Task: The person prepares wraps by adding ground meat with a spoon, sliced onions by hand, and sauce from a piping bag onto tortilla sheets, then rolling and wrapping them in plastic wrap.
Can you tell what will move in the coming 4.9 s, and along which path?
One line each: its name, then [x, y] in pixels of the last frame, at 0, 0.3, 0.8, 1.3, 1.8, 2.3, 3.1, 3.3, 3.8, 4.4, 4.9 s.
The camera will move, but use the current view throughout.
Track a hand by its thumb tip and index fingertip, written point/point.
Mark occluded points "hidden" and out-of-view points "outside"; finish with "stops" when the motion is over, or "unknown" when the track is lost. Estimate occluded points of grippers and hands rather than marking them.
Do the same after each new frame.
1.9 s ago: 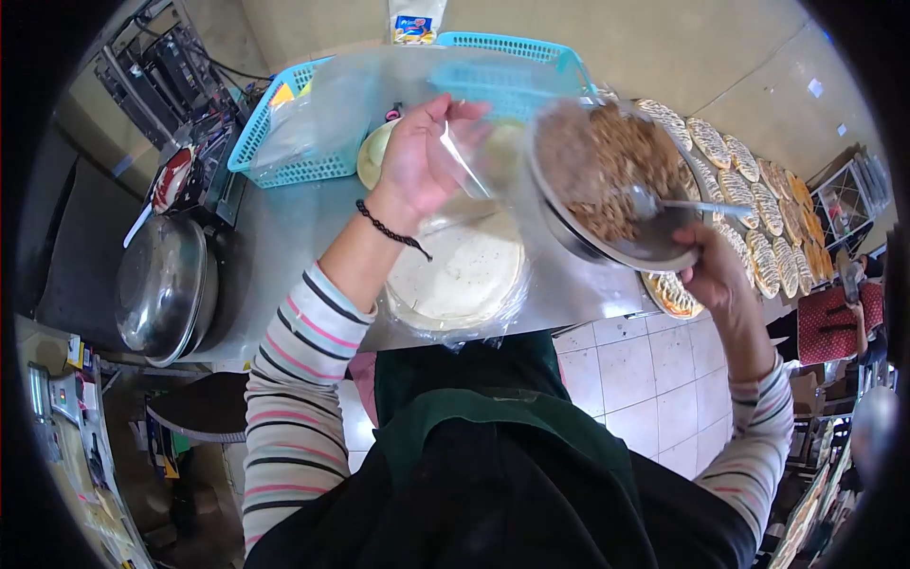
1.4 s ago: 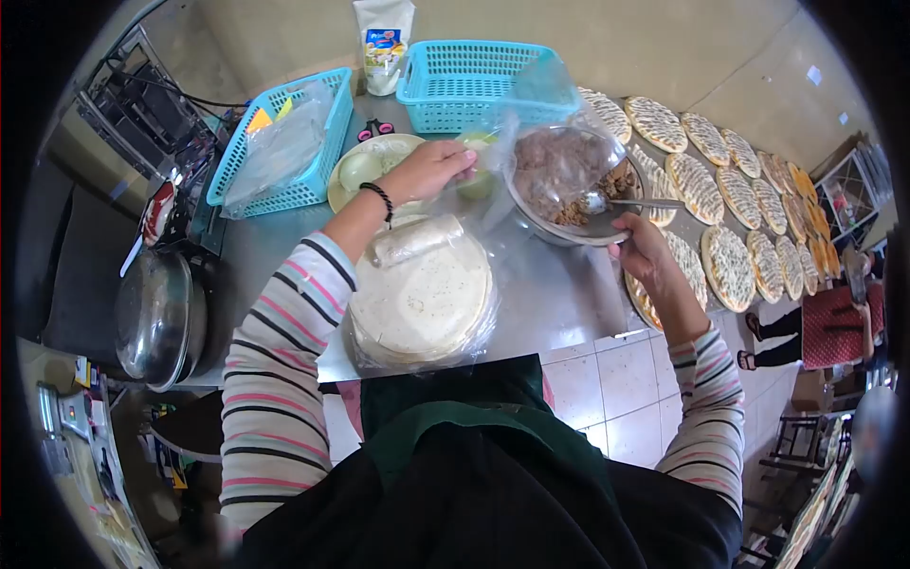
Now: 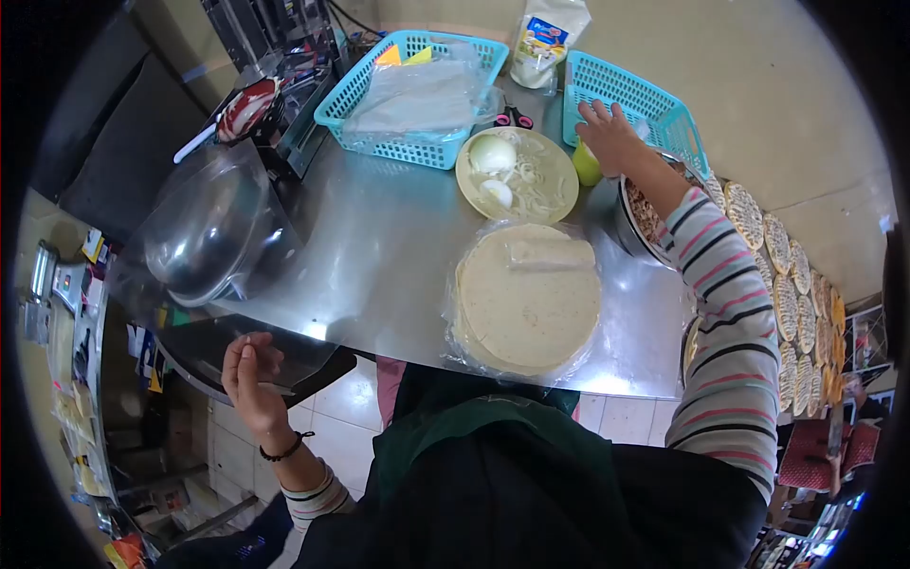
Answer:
clear plastic bag: [213, 263] [238, 252] [239, 252] [279, 234] [271, 236] [318, 220] [338, 287] [359, 289] [354, 276] stops
green plastic cup: [586, 164] [581, 141] [536, 155] [549, 136] [547, 157] stops
piping bag of white sauce: hidden [613, 157] [562, 157] [570, 143] [562, 155] [569, 149] stops
rolled tortilla wrap: [550, 255] [550, 255] [550, 255] [550, 255] [550, 255] [550, 255] [550, 255] [550, 255] [546, 257] [573, 257] [545, 280]
left hand: [245, 349]/[257, 335] [270, 332]/[283, 322] [268, 338]/[280, 326] [286, 320]/[299, 310] [285, 317]/[297, 306] [304, 296]/[314, 286] [343, 318]/[318, 300] [357, 308]/[289, 279] [390, 340]/[383, 321] [378, 324]/[370, 315] [419, 321]/[399, 292]
right hand: [607, 161]/[586, 131] [616, 159]/[594, 118] [556, 165]/[531, 127] [563, 150]/[536, 109] [561, 172]/[532, 123] [662, 207]/[672, 184] [699, 276]/[688, 269] [628, 299]/[627, 278] [562, 272]/[546, 238] [577, 261]/[548, 234] [562, 263]/[522, 243]

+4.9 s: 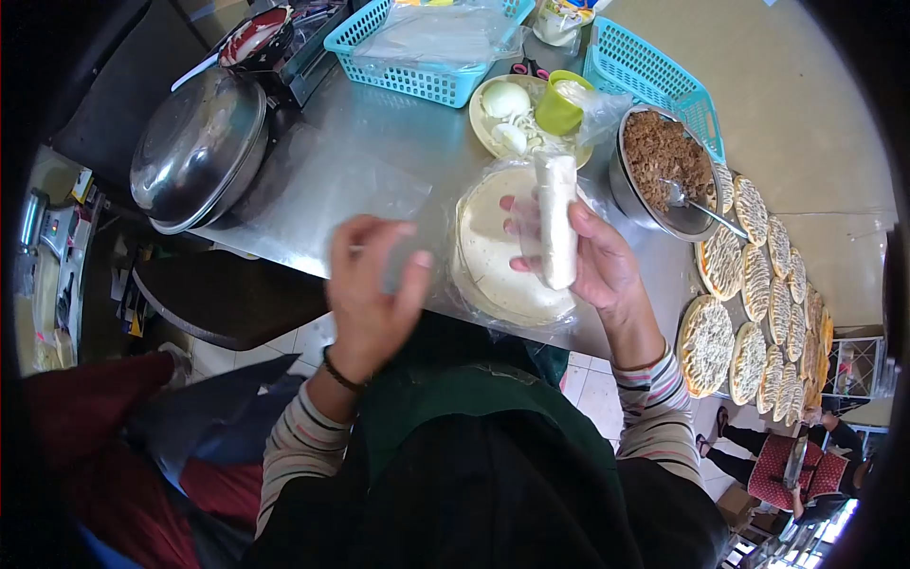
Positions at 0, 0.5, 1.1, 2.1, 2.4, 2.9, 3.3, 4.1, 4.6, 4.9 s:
clear plastic bag: [348, 185] [348, 185] [332, 209] [338, 213] [332, 207] [321, 225] [333, 218] [314, 193] [341, 178] [345, 180]
rolled tortilla wrap: [557, 219] [507, 228] [440, 256] [351, 242] [315, 210] [314, 226] [305, 213] [299, 166] [313, 144] [313, 144]
left hand: [414, 249]/[396, 214] [501, 246]/[497, 220] [368, 267]/[356, 250] [344, 260]/[318, 221] [332, 251]/[305, 212] [353, 283]/[329, 264] [362, 285]/[338, 271] [300, 253]/[272, 230] [290, 168]/[264, 162] [380, 381]/[380, 370]
right hand: [577, 204]/[534, 180] [509, 225]/[485, 226] [457, 236]/[439, 247] [361, 240]/[378, 216] [350, 247]/[348, 226] [378, 298]/[365, 277] [341, 279]/[328, 248] [299, 212]/[290, 192] [372, 282]/[347, 262] [597, 260]/[600, 250]

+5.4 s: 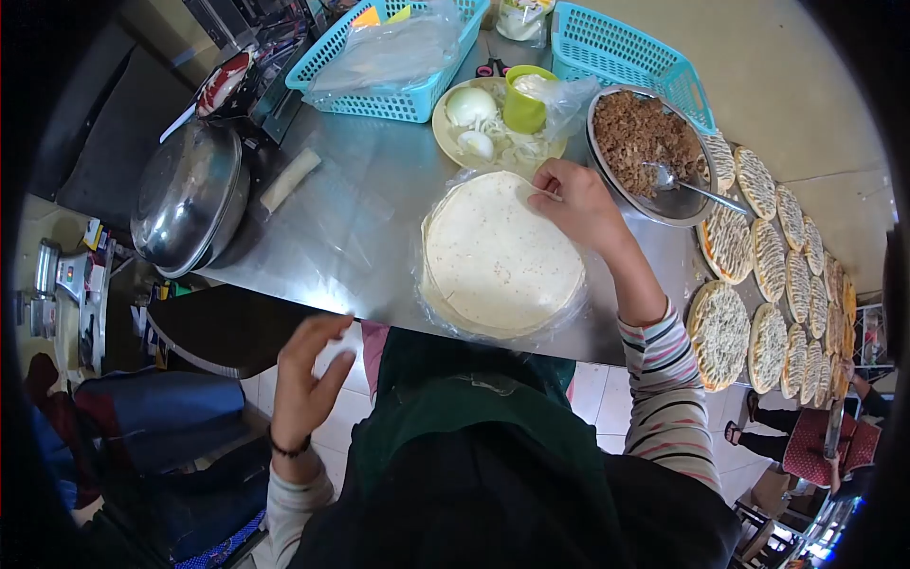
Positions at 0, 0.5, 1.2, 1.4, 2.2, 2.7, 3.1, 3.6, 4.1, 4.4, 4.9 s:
metal spoon: [692, 188] [692, 188] [692, 188] [692, 188] [695, 146] [690, 141] [718, 169] [676, 183] [689, 179] [669, 173] [687, 166]
round tortilla sheet: [503, 250] [518, 219] [506, 231] [505, 236] [496, 238] [497, 233] stops
left hand: [355, 360]/[354, 324] [476, 252]/[469, 224] [458, 257]/[460, 225] [469, 271]/[465, 230] [408, 277]/[427, 250] [449, 295]/[442, 246] [455, 276]/[436, 217] [658, 220]/[658, 223] [651, 235]/[643, 192] [626, 260]/[630, 196] [617, 274]/[626, 195]
right hand: [539, 200]/[542, 191] [558, 248]/[576, 243] [553, 225]/[570, 213] [557, 229]/[586, 226] [725, 196]/[719, 173] [714, 192]/[701, 166] [732, 208]/[722, 179] [697, 206]/[691, 189] [726, 205]/[715, 193] [696, 192]/[687, 182] [717, 190]/[709, 182]

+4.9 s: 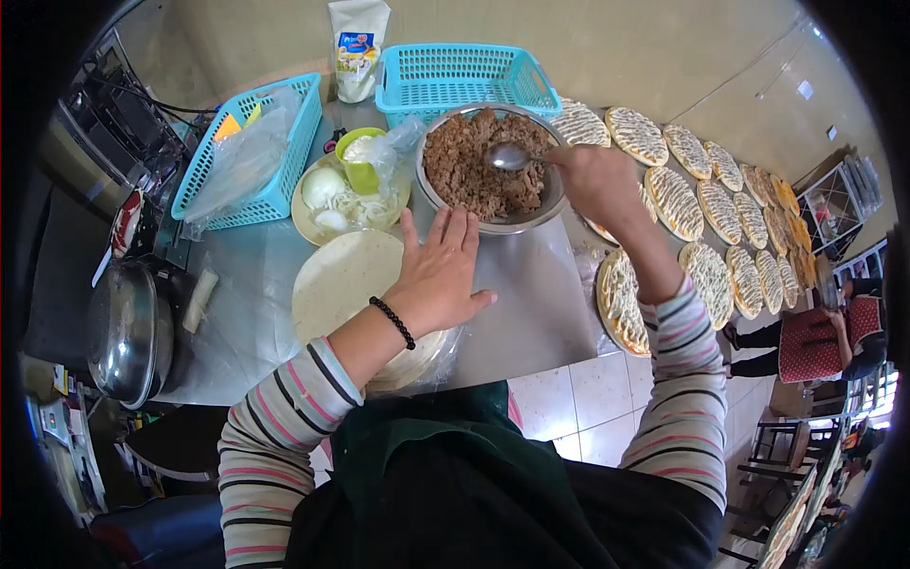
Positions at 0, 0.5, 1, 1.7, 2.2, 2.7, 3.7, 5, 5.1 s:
metal spoon: [526, 158] [542, 150] [507, 179] [529, 167] [545, 167] [553, 172] [392, 299] [499, 184] [499, 184]
right hand: [561, 167]/[552, 162] [555, 163]/[550, 161] [538, 177]/[531, 175] [537, 154]/[525, 154] [581, 157]/[562, 160] [587, 164]/[568, 165] [463, 321]/[449, 306] [377, 240]/[382, 240] [372, 205]/[374, 206]

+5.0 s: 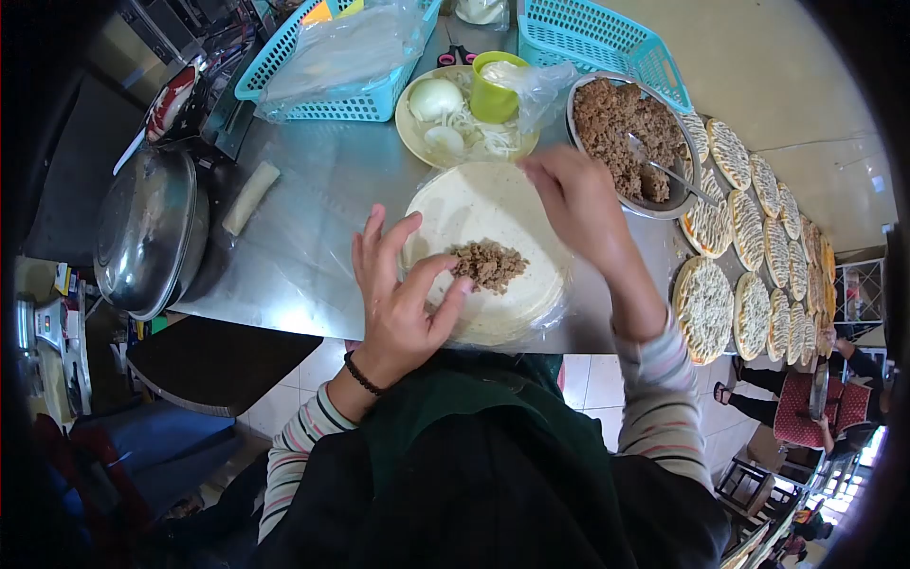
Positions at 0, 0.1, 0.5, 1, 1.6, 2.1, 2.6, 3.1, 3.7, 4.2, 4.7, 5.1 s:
green plastic cup: [495, 88] [495, 88] [495, 88] [495, 88] [495, 88] [495, 88] [495, 88] [498, 96] [515, 59] [500, 81] [508, 95] [505, 95]
piping bag of white sauce: [526, 81] [526, 81] [526, 81] [526, 81] [526, 81] [526, 81] [526, 81] [519, 72] [564, 1] [572, 24] [595, 29] [575, 27]
onion slivers: hidden hidden [490, 134] [492, 153] [461, 160] [489, 244] [482, 263] stops
left hand: [464, 287]/[447, 269] [445, 290]/[429, 282] [372, 298]/[362, 299] [452, 210]/[442, 196] [450, 181]/[443, 180] [466, 261]/[476, 250] [474, 231]/[485, 213] [507, 95]/[503, 50] [519, 63]/[491, 13] [503, 94]/[492, 46] [498, 100]/[487, 64] [509, 100]/[500, 33]
right hand: [525, 180]/[528, 182] [511, 138]/[509, 139] [491, 128]/[491, 127] [484, 129]/[476, 120] [492, 143]/[473, 125] [517, 233]/[509, 227] [535, 169]/[531, 142] [518, 63]/[503, 52] outside outside outside outside

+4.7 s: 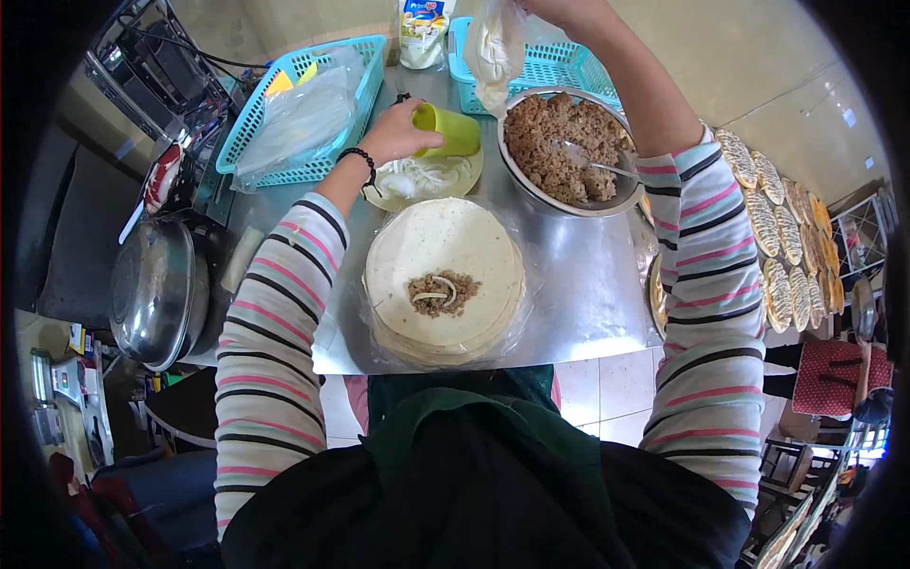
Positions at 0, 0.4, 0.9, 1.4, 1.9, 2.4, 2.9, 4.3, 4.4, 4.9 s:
piping bag of white sauce: [493, 54] [474, 58] [398, 73] [414, 165] [420, 226] [422, 231] [472, 233] [448, 46] [447, 85] [429, 110]
left hand: [438, 140]/[427, 107] [444, 138]/[429, 77] outside outside [435, 31]/[472, 66] [402, 47]/[431, 135] [442, 62]/[476, 139] outside outside/[463, 16] [419, 68]/[410, 67]
right hand: outside outside [416, 40]/[399, 6] [386, 225]/[369, 169] [390, 274]/[382, 230] [395, 253]/[401, 234] [445, 255]/[440, 227] [613, 196]/[619, 128] [590, 212]/[586, 178] [269, 388]/[247, 359]

